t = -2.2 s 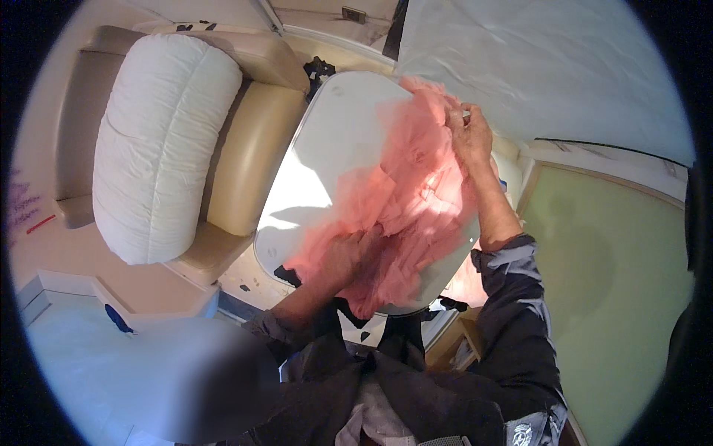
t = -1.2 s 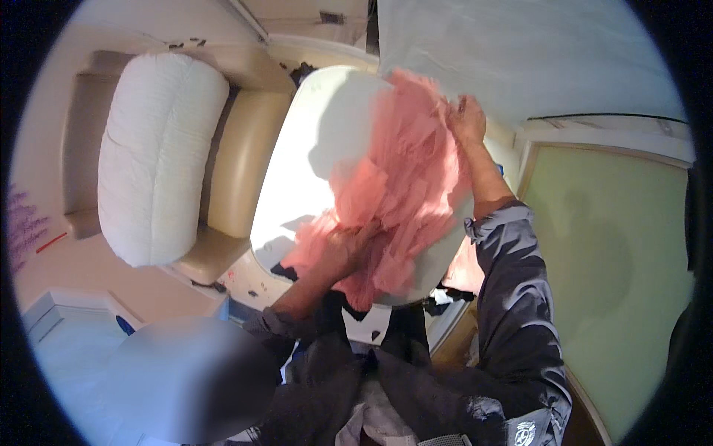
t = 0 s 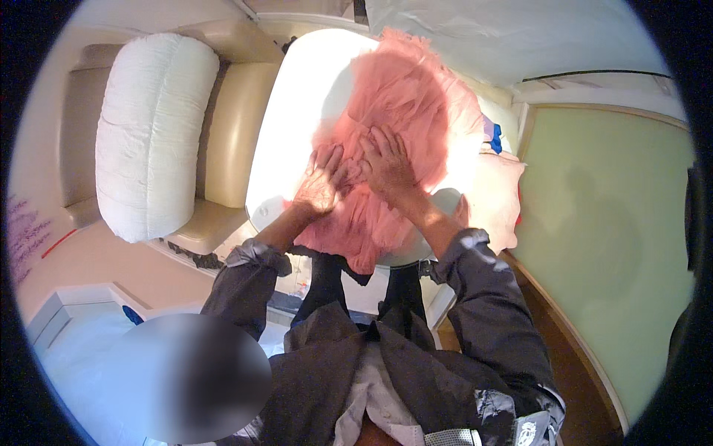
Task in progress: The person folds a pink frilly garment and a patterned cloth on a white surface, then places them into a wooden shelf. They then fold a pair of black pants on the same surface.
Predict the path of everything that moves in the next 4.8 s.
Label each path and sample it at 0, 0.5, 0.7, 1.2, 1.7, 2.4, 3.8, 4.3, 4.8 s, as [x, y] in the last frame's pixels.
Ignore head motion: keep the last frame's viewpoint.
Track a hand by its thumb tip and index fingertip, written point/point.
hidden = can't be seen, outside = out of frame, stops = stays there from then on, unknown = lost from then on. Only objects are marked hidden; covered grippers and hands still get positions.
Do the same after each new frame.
pink frilly tulle garment: [388, 151] [384, 151] [385, 149] [382, 143] [385, 138] [389, 136] [375, 174] [382, 174] [371, 175]
left hand: [345, 187]/[346, 159] [382, 188]/[372, 153] [377, 192]/[364, 159] [351, 229]/[341, 204] [343, 239]/[328, 210] [382, 46]/[352, 26] [321, 124]/[327, 100] [394, 156]/[398, 127] [381, 160]/[385, 128]
right hand: [365, 161]/[365, 137] [397, 119]/[396, 95] [393, 123]/[394, 102] [368, 154]/[369, 131] [364, 164]/[367, 147] [477, 88]/[455, 98] [431, 195]/[427, 181] [402, 160]/[411, 134] [393, 164]/[402, 136]

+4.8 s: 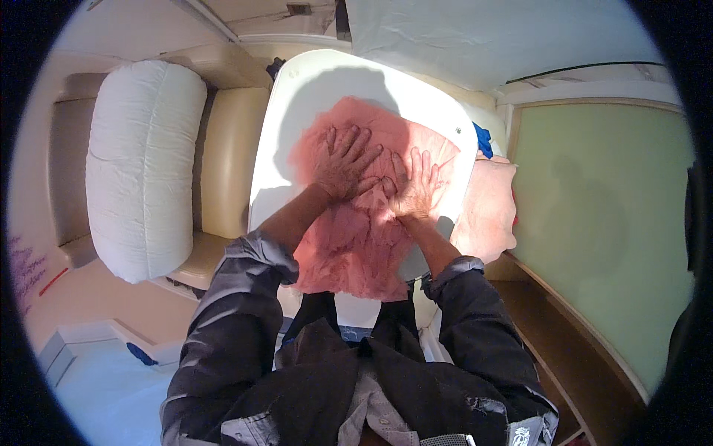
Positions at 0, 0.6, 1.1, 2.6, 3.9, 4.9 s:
pink frilly tulle garment: [368, 195] [363, 195] [361, 203] [368, 223] [362, 268] [356, 281]
left hand: [376, 179]/[378, 146] [373, 161]/[373, 129] [370, 169]/[378, 141] [342, 135]/[347, 134] [315, 287]/[320, 271] [333, 316]/[341, 309]
right hand: [388, 181]/[395, 152] [387, 164]/[393, 134] [381, 172]/[384, 147] [448, 164]/[449, 155] [375, 291]/[377, 280] [367, 321]/[365, 307]

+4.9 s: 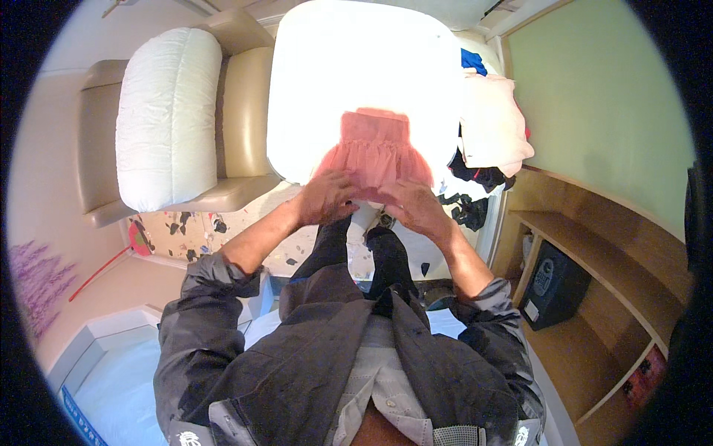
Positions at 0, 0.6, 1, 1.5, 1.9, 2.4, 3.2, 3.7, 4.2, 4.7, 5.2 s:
pink frilly tulle garment: [373, 156] [367, 148] [365, 146] [366, 144] [371, 149] [372, 149] [365, 152] [364, 144] [353, 146] [356, 142] [371, 147]
left hand: [355, 203]/[362, 191] [366, 153]/[366, 124] [364, 153]/[366, 129] [369, 150]/[367, 121] [376, 134]/[379, 101] [375, 142]/[374, 131] [377, 124]/[386, 115] [373, 118]/[368, 109] [330, 95]/[321, 100] [356, 123]/[361, 104] [352, 133]/[369, 117]
right hand: [392, 203]/[387, 186] [377, 140]/[385, 116] [377, 144]/[385, 121] [393, 130]/[400, 104] [418, 131]/[417, 116] [423, 147]/[422, 130] [425, 133]/[420, 137] [415, 128]/[416, 117] [399, 140]/[402, 125] [381, 186]/[394, 182] [372, 161]/[387, 159]

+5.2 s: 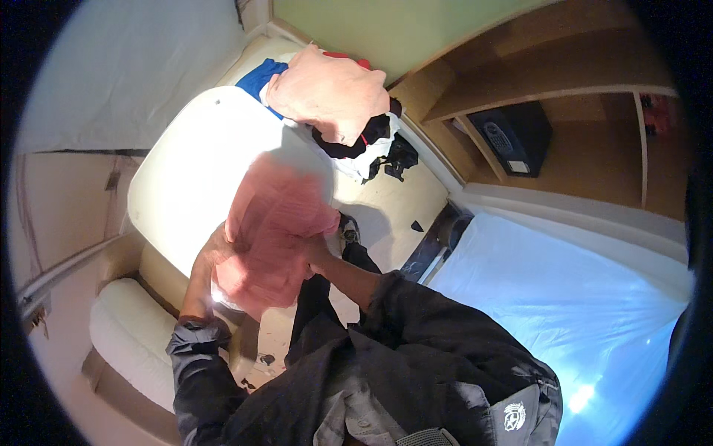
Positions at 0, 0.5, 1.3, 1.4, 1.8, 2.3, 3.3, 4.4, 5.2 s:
pink frilly tulle garment: [276, 229] [276, 229] [266, 237] [267, 238] [271, 251] [346, 238] [559, 147] [567, 134] [535, 132]
left hand: [253, 241]/[250, 212] [219, 253]/[186, 250] [242, 266]/[241, 256] [243, 267]/[241, 255] [240, 278]/[241, 266] [301, 251]/[300, 239] [563, 118]/[552, 105] [588, 100]/[584, 95] [535, 93]/[525, 87]
right hand: [288, 235]/[296, 218] [301, 195]/[325, 161] [287, 200]/[286, 187] [288, 206]/[285, 189] [297, 225]/[293, 210] [386, 224]/[382, 209] [580, 162]/[575, 160] [591, 141]/[594, 140] [562, 138]/[568, 135]

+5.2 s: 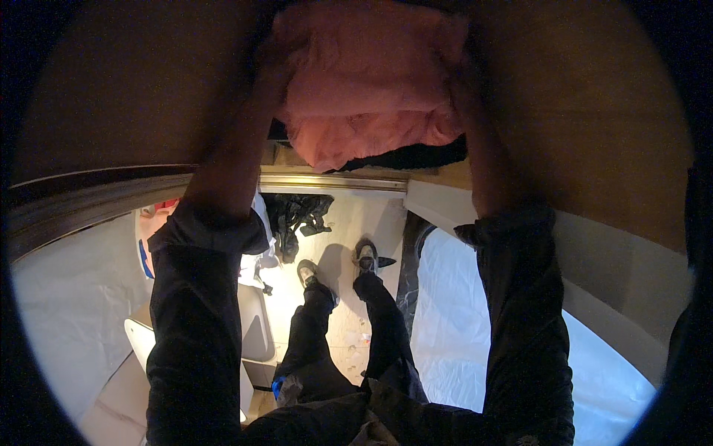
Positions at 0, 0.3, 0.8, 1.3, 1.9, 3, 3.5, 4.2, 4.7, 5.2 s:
pink frilly tulle garment: [370, 80] [370, 80] [369, 78] [370, 80] [363, 68] [374, 53] [364, 54] [364, 58] [372, 69] [374, 66]
left hand: [309, 33]/[305, 34] [289, 84]/[276, 73] [327, 129]/[325, 132] [309, 107]/[306, 107] [379, 101]/[383, 86] [390, 108]/[379, 81] [379, 105]/[384, 82] [373, 137]/[368, 124] [355, 58]/[339, 35] [361, 56]/[334, 30]
right hand: [423, 43]/[443, 23] [428, 33]/[454, 8] [374, 79]/[374, 56] [399, 60]/[408, 46] [396, 21]/[391, 14] [366, 53]/[360, 43] [368, 53]/[364, 44] [356, 79]/[363, 51] [374, 67]/[387, 49] [408, 73]/[423, 53]

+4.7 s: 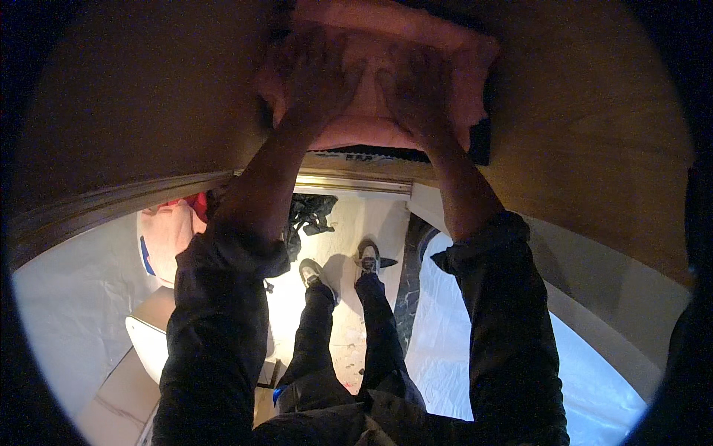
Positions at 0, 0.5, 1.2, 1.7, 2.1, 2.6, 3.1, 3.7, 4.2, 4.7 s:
pink frilly tulle garment: [379, 76] [382, 72] [377, 74] [376, 73] [370, 80] [375, 81] [370, 90] stops
white patterned cloth: hidden hidden hidden hidden hidden hidden hidden [353, 112] [347, 115] [359, 144]
left hand: [361, 62]/[345, 37] [368, 59]/[340, 30] [366, 77]/[341, 44] [382, 48]/[367, 20] [347, 57]/[334, 37] [319, 159]/[313, 126] [322, 265]/[314, 247] [313, 316]/[303, 307] [319, 313]/[311, 304] [331, 308]/[326, 301]
right hand: [381, 72]/[396, 53] [416, 79]/[434, 58] [380, 61]/[386, 35] [393, 52]/[403, 30] [392, 52]/[401, 32] [355, 122]/[360, 89] [347, 140]/[354, 104] [387, 179]/[387, 161] [337, 134]/[332, 120] [364, 194]/[365, 189]

